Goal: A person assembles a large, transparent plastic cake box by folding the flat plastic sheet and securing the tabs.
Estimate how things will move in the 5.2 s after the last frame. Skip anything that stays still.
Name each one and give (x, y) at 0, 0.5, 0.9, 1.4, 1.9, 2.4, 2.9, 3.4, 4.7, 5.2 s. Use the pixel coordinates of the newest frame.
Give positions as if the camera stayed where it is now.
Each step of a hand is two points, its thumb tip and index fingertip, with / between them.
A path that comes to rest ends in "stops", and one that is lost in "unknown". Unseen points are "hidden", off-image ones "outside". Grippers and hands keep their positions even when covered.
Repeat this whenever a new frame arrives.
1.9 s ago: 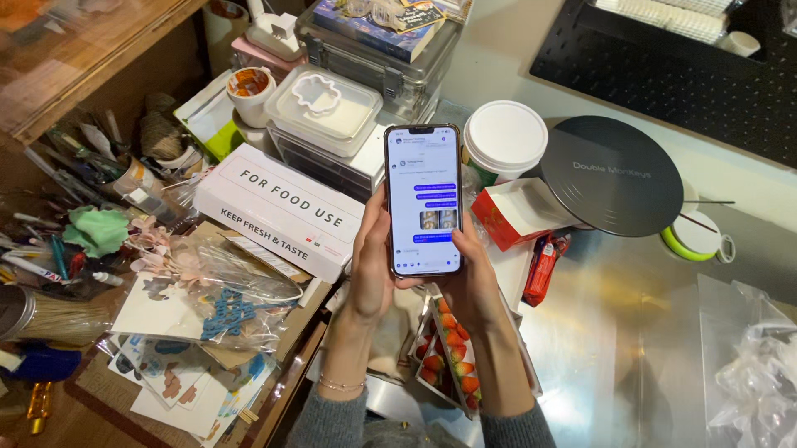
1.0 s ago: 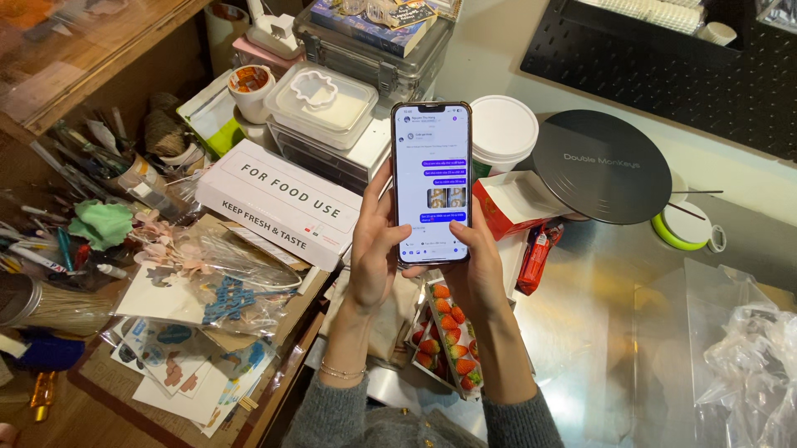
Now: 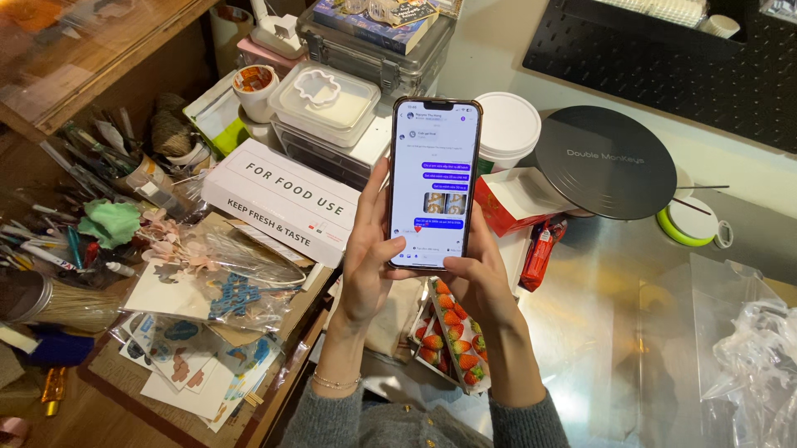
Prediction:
left hand: (401, 240)/(381, 163) (413, 237)/(381, 167) (408, 249)/(383, 168) (405, 239)/(387, 171) (431, 254)/(387, 168) (403, 229)/(377, 167) (398, 231)/(372, 166) (418, 232)/(372, 170) (414, 248)/(385, 166) (423, 248)/(384, 168)
right hand: (444, 262)/(453, 188) (443, 254)/(458, 187) (444, 239)/(458, 187) (444, 246)/(457, 189) (440, 236)/(456, 188) (449, 250)/(452, 190) (445, 250)/(454, 185) (435, 255)/(452, 185) (464, 254)/(456, 188) (455, 251)/(458, 187)

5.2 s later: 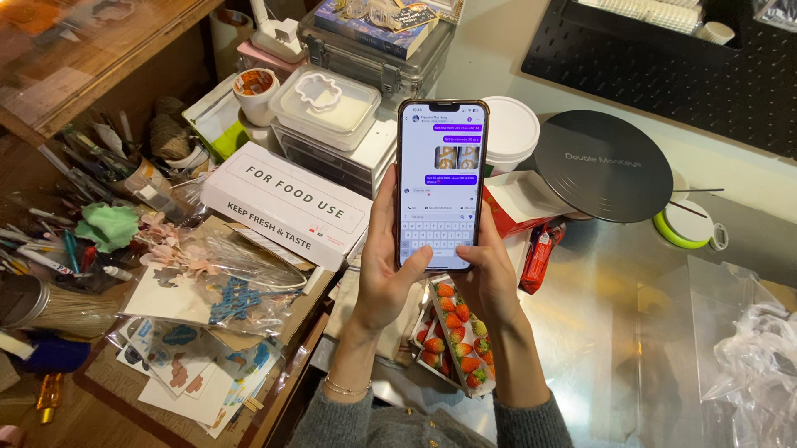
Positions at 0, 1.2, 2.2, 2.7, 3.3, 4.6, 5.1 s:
left hand: (428, 250)/(389, 171) (430, 252)/(388, 171) (424, 237)/(381, 171) (403, 240)/(381, 172) (435, 257)/(390, 173) (422, 249)/(386, 173) (429, 248)/(388, 173)
right hand: (458, 253)/(461, 189) (457, 247)/(462, 189) (434, 248)/(452, 190) (450, 255)/(461, 194) (451, 242)/(462, 193) (462, 256)/(456, 188) (462, 245)/(457, 189)

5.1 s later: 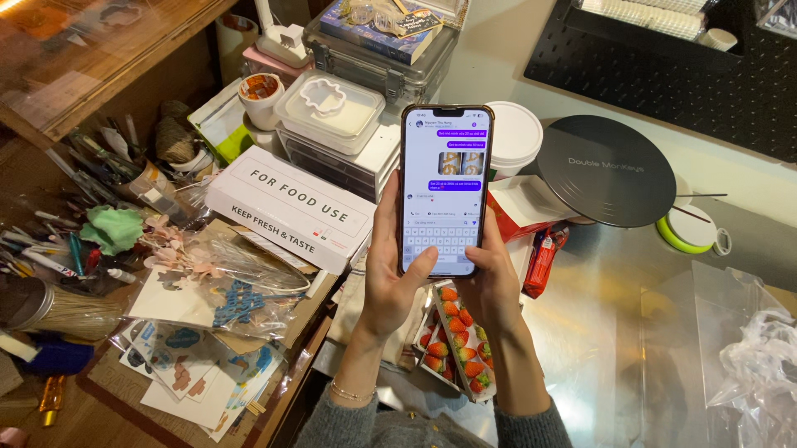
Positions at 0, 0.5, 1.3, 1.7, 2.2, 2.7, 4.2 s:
left hand: (434, 253)/(393, 177) (436, 250)/(393, 173) (433, 253)/(396, 178) (417, 240)/(388, 175) (412, 234)/(384, 174) (425, 235)/(383, 175) (419, 247)/(392, 175)
right hand: (467, 249)/(461, 193) (464, 249)/(459, 189) (462, 236)/(461, 196) (453, 251)/(460, 198) (452, 256)/(460, 197) (446, 261)/(456, 196) (456, 252)/(466, 198)

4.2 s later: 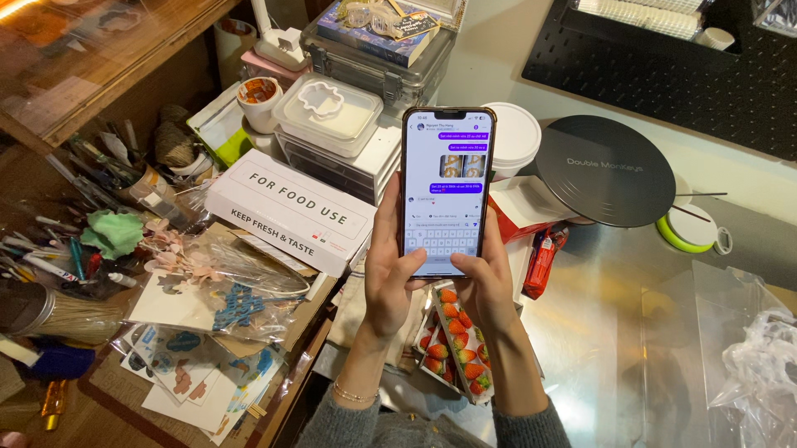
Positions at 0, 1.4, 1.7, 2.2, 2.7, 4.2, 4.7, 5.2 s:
left hand: (418, 249)/(390, 177) (419, 235)/(387, 179) (436, 262)/(393, 178) (426, 251)/(388, 176) (408, 248)/(386, 176) (415, 253)/(394, 177) (414, 234)/(386, 176) (432, 242)/(386, 180)

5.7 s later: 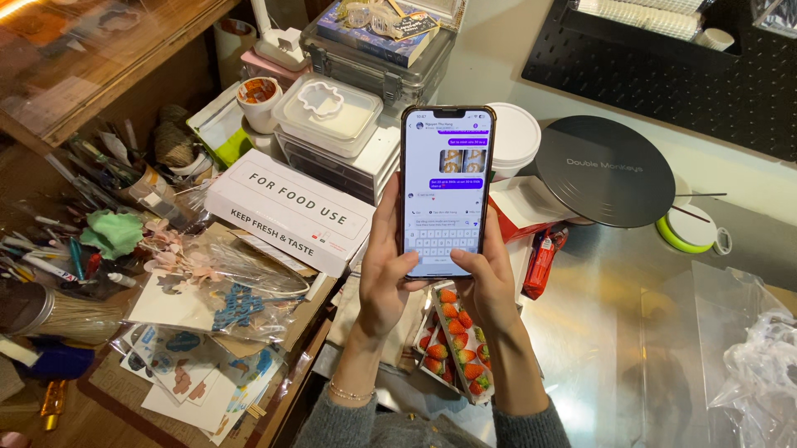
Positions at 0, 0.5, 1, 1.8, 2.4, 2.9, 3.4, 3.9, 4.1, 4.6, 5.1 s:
left hand: (411, 253)/(389, 178) (438, 241)/(389, 177) (419, 243)/(388, 178) (409, 240)/(390, 175) (426, 237)/(386, 177) (415, 236)/(388, 181) (440, 261)/(395, 177) (421, 258)/(392, 174) (428, 265)/(391, 176) (429, 275)/(393, 177) (403, 229)/(390, 175)
right hand: (456, 253)/(465, 198) (450, 249)/(458, 199) (451, 256)/(461, 197) (450, 258)/(462, 203) (443, 259)/(458, 198) (462, 238)/(460, 202) (469, 244)/(461, 201) (461, 253)/(461, 197) (457, 248)/(463, 196) (463, 248)/(462, 198) (457, 238)/(449, 196)

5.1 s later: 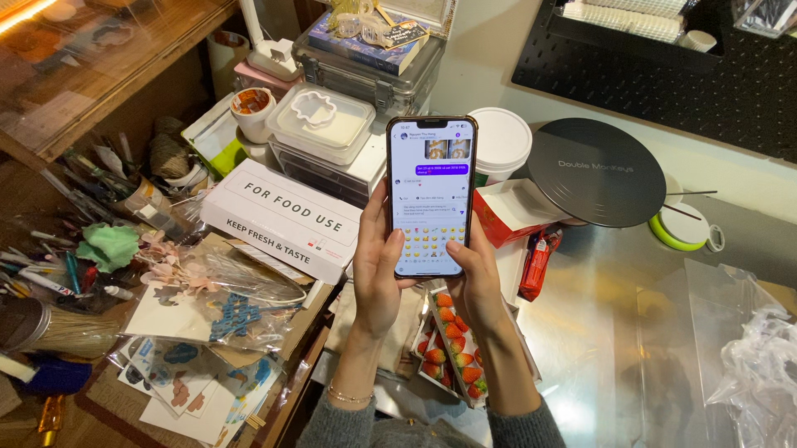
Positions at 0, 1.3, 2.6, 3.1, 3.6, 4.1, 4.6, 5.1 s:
black smartphone: (431, 198) (543, 286) (343, 200) (352, 168) (353, 168) (345, 171) (314, 203) (338, 194)
left hand: (396, 235)/(381, 183) (567, 359)/(498, 282) (307, 288)/(299, 180) (326, 234)/(302, 149) (328, 215)/(303, 150) (324, 214)/(299, 152) (340, 207)/(305, 193) (360, 203)/(322, 180)
right hand: (449, 243)/(441, 202) (585, 290)/(522, 277) (369, 248)/(382, 192) (378, 220)/(394, 167) (370, 220)/(390, 168) (365, 218)/(382, 174) (333, 193)/(323, 196) (362, 191)/(356, 188)

